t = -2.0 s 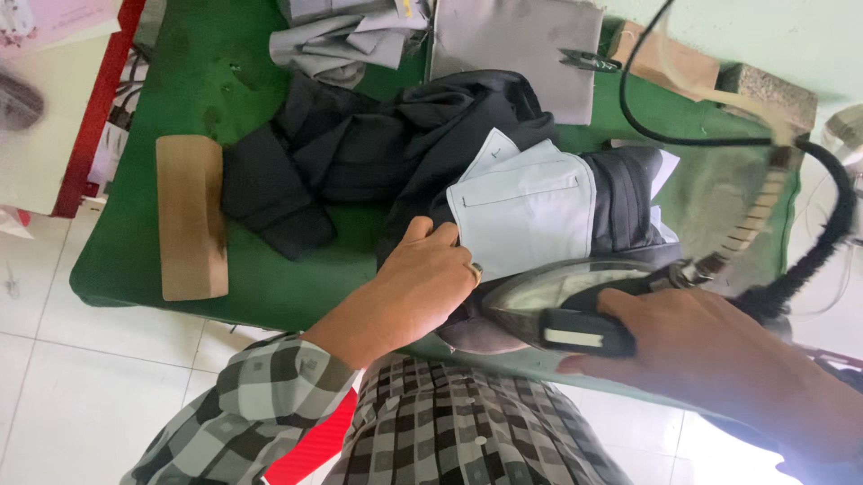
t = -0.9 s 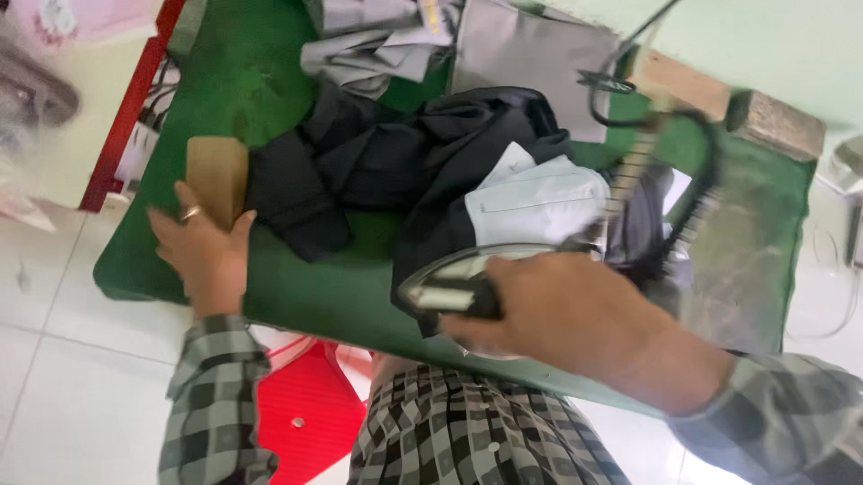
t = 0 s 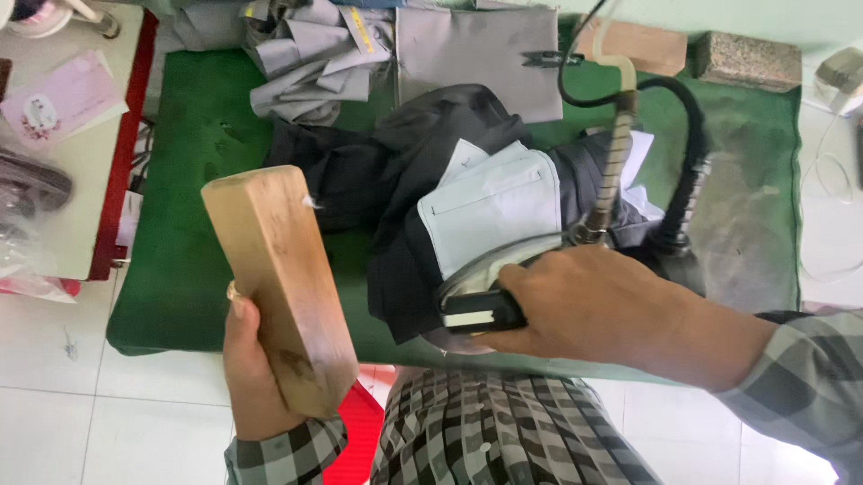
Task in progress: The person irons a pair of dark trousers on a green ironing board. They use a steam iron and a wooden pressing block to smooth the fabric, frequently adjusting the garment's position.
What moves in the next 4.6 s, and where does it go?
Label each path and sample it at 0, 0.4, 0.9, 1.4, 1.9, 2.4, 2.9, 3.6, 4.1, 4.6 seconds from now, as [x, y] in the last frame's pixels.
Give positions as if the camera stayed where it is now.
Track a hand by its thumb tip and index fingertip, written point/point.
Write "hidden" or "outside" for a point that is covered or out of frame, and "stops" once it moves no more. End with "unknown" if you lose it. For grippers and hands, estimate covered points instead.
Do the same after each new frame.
steam iron: [546, 286] [607, 257] [754, 262] [827, 292] [783, 173] [733, 163] stops
wooden pressing block: [280, 286] [477, 181] [490, 291] [574, 261] [623, 232] [211, 288] [227, 290] stops
dark trousers: [445, 195] [445, 195] [445, 195] [445, 195] [445, 195] [445, 195] [441, 199] [417, 204] [439, 162] outside
left hand: [242, 303]/[275, 259] [427, 315]/[374, 185] [494, 337]/[513, 281] [581, 302]/[603, 246] [641, 277]/[655, 222] [239, 274]/[187, 273] [401, 223]/[388, 235] [486, 325]/[440, 276] [366, 215]/[381, 203] outside
right hand: [473, 354]/[535, 306] [538, 314]/[582, 296] [648, 278]/[710, 293] [723, 278]/[727, 283] [724, 159]/[737, 176] [715, 158]/[750, 119] [640, 230]/[648, 202] [632, 197]/[613, 154] [684, 174]/[659, 165] unknown

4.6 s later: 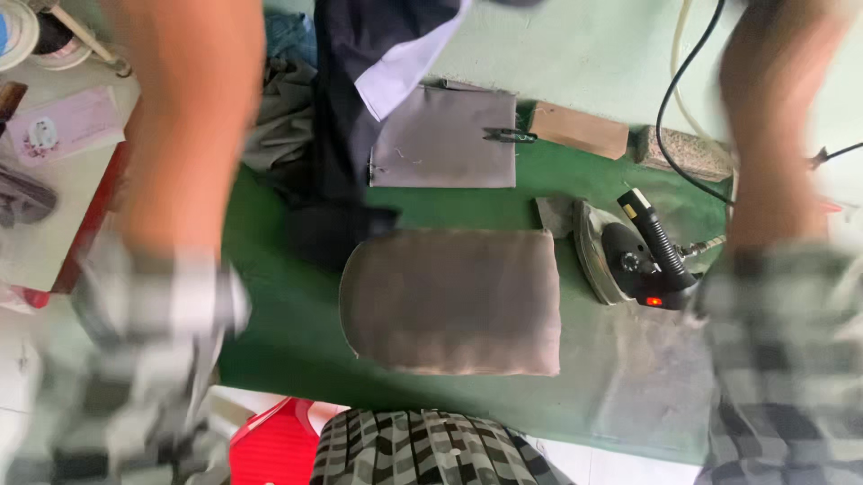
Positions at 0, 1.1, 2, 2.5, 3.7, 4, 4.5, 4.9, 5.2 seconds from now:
steam iron: [631, 256] [629, 265] [444, 300] [417, 298] [449, 322] [535, 335] [588, 361] [629, 360] [678, 350]
wooden pressing block: [172, 330] [172, 330] [172, 330] [172, 330] [175, 323] [132, 338] [648, 259] [424, 316] [538, 318]
dark trousers: [364, 94] [416, 224] [399, 221] [385, 214] [423, 218] stops
left hand: [256, 79]/[274, 40] [523, 372]/[521, 314] [379, 339]/[365, 295] [380, 350]/[353, 303] [203, 328]/[133, 312] [114, 350]/[144, 312] [467, 345]/[460, 191] [439, 358]/[473, 315] [565, 358]/[601, 320]

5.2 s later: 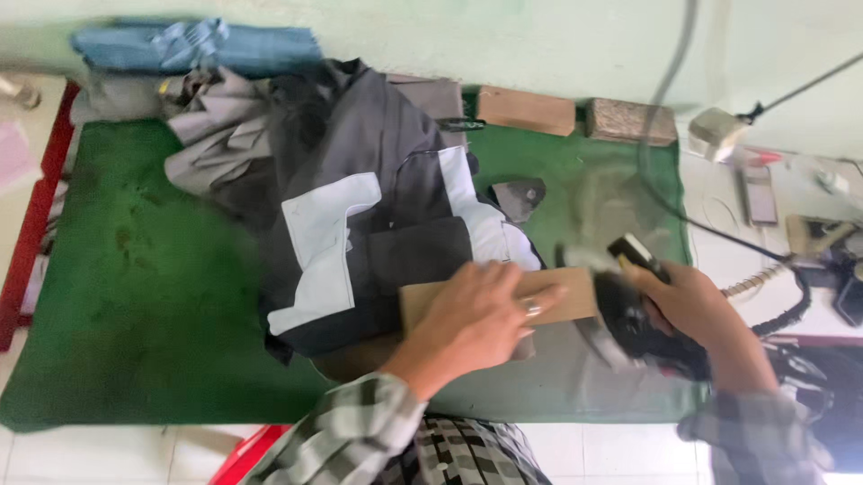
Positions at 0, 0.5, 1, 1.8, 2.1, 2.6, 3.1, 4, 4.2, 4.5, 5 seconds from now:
steam iron: [636, 313] [570, 236] [576, 239] [576, 239] [576, 239] [576, 239] [570, 235] [450, 320] [404, 331] [360, 338] [511, 290]
wooden pressing block: [499, 302] [180, 282] [164, 323] [164, 323] [164, 323] [164, 323] [164, 323] [164, 323] [164, 323] [164, 323] [159, 308]
dark trousers: [378, 216] [378, 216] [384, 221] [355, 249] [353, 250] [342, 237] [343, 233] [339, 252] [335, 243] stops
left hand: [529, 338]/[559, 295] [217, 324]/[182, 288] [260, 275]/[255, 247] [231, 380]/[218, 374] [290, 343]/[265, 318] [405, 275]/[398, 248] [429, 249]/[406, 212] [344, 366]/[298, 324] [309, 407]/[264, 372] [141, 324]/[131, 304] [174, 307]/[125, 279]
right hand: [625, 273]/[663, 321] [555, 206]/[583, 232] [507, 304]/[518, 312] [504, 261]/[521, 282] [484, 215]/[501, 237] [468, 274]/[482, 223] [564, 212]/[601, 210] [398, 380]/[456, 348] [342, 392]/[401, 353] [282, 404]/[349, 361] [467, 278]/[508, 284]

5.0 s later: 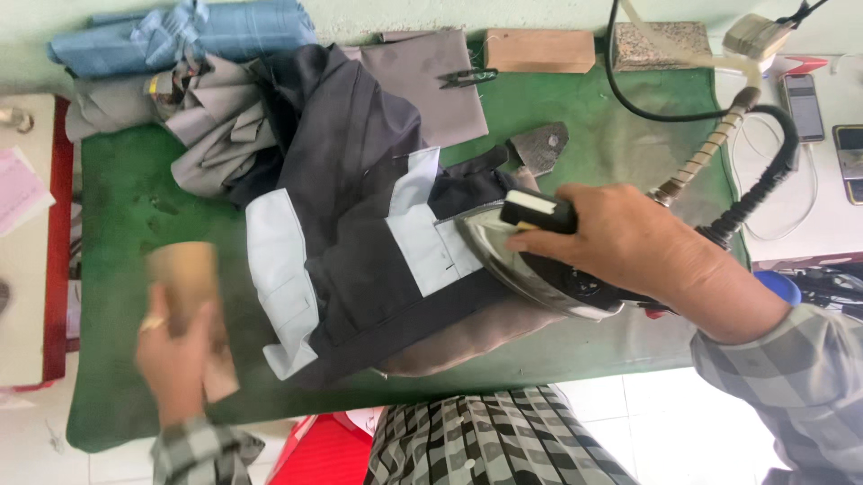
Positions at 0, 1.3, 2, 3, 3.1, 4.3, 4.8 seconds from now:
steam iron: [566, 256] [618, 193] [594, 180] [594, 180] [594, 180] [594, 180] [632, 166]
wooden pressing block: [193, 317] [570, 250] [167, 353] [174, 356] stops
dark trousers: [364, 222] [364, 222] [364, 222] [370, 228] [381, 232] [459, 258] [456, 268]
brown padded pressing cushion: [465, 344] [465, 344] [465, 344] [486, 340] [494, 341] hidden hidden
left hand: [207, 313]/[154, 291] [614, 283]/[620, 240] [200, 341]/[144, 323] [360, 385]/[343, 355] [393, 398]/[380, 381] [300, 323]/[293, 300] [416, 205]/[413, 209]
right hand: [511, 247]/[554, 248] [601, 170]/[628, 194] [553, 217]/[582, 153] [484, 277]/[469, 238] [511, 257]/[483, 228] [601, 199]/[595, 199] [613, 138]/[644, 173]

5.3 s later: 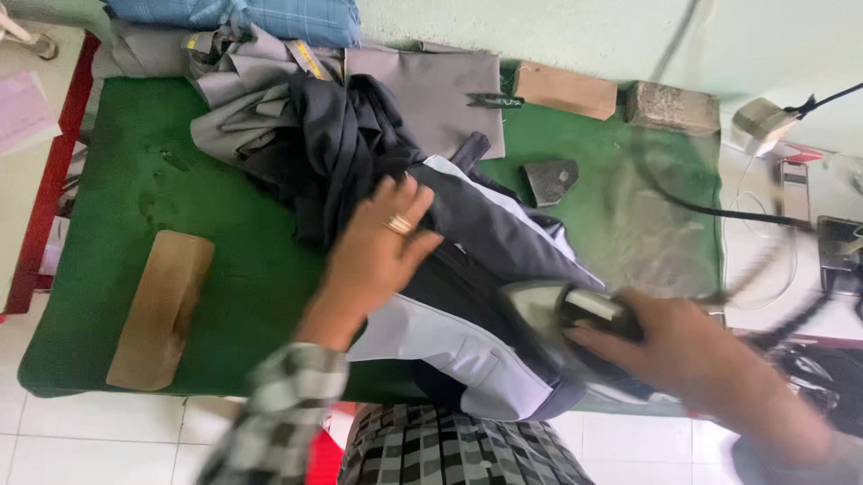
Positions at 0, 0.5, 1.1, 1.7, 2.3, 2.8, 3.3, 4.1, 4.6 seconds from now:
steam iron: [593, 337] [423, 229] [562, 343] [494, 269] [455, 240] [648, 389] [705, 414] [650, 216] [647, 216]
wooden pressing block: [160, 311] [160, 311] [160, 311] [160, 311] [158, 309] [547, 256] [508, 308] [209, 276] [195, 291]
dark trousers: [445, 263] [424, 293] [431, 273] [404, 267] [561, 248] [561, 248] [561, 248] [561, 248] [512, 268]
left hand: [416, 229]/[415, 192] [427, 351]/[396, 307] [387, 256]/[384, 217] [354, 254]/[356, 245] [147, 290]/[153, 274] [541, 327]/[587, 197] [547, 388]/[558, 342] [251, 262]/[206, 233] [374, 224]/[373, 236]
right hand: [589, 332]/[615, 314] [354, 208]/[422, 205] [545, 360]/[572, 334] [443, 247]/[509, 250] [389, 228]/[447, 234] [606, 373]/[645, 370] [688, 393]/[698, 380] [631, 190]/[660, 196] [576, 318]/[561, 308]

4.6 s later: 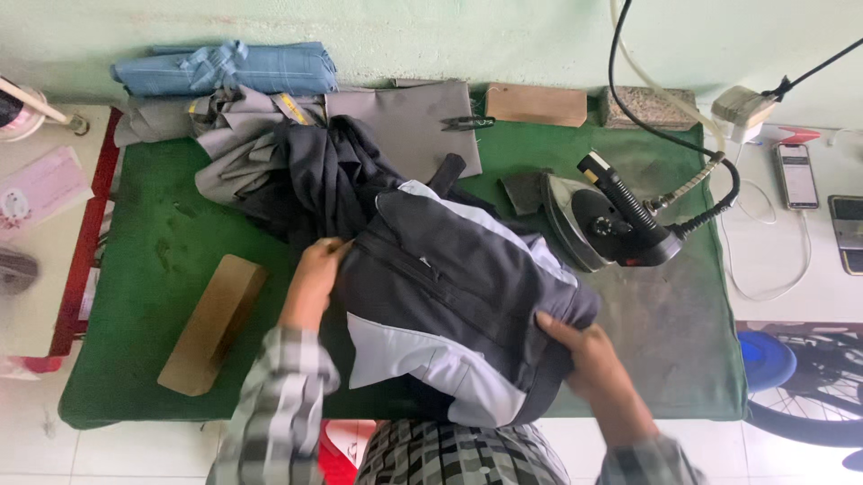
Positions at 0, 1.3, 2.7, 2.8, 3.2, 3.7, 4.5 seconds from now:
steam iron: [607, 220] [607, 220] [607, 220] [607, 220] [607, 220] [607, 220] [668, 257]
dark trousers: [438, 276] [412, 297] [421, 286] [419, 286] [425, 287] [396, 275] [413, 285]
left hand: [353, 252]/[355, 262] [358, 309]/[345, 323] [319, 306]/[319, 297] [265, 311]/[270, 302] [382, 312]/[354, 313] [447, 333]/[411, 283] [415, 365]/[385, 304]
right hand: [550, 320]/[538, 312] [601, 223]/[604, 236] [593, 236]/[601, 260] [613, 246]/[613, 265] [630, 215]/[633, 251] [494, 331]/[512, 260] [671, 242]/[709, 269]

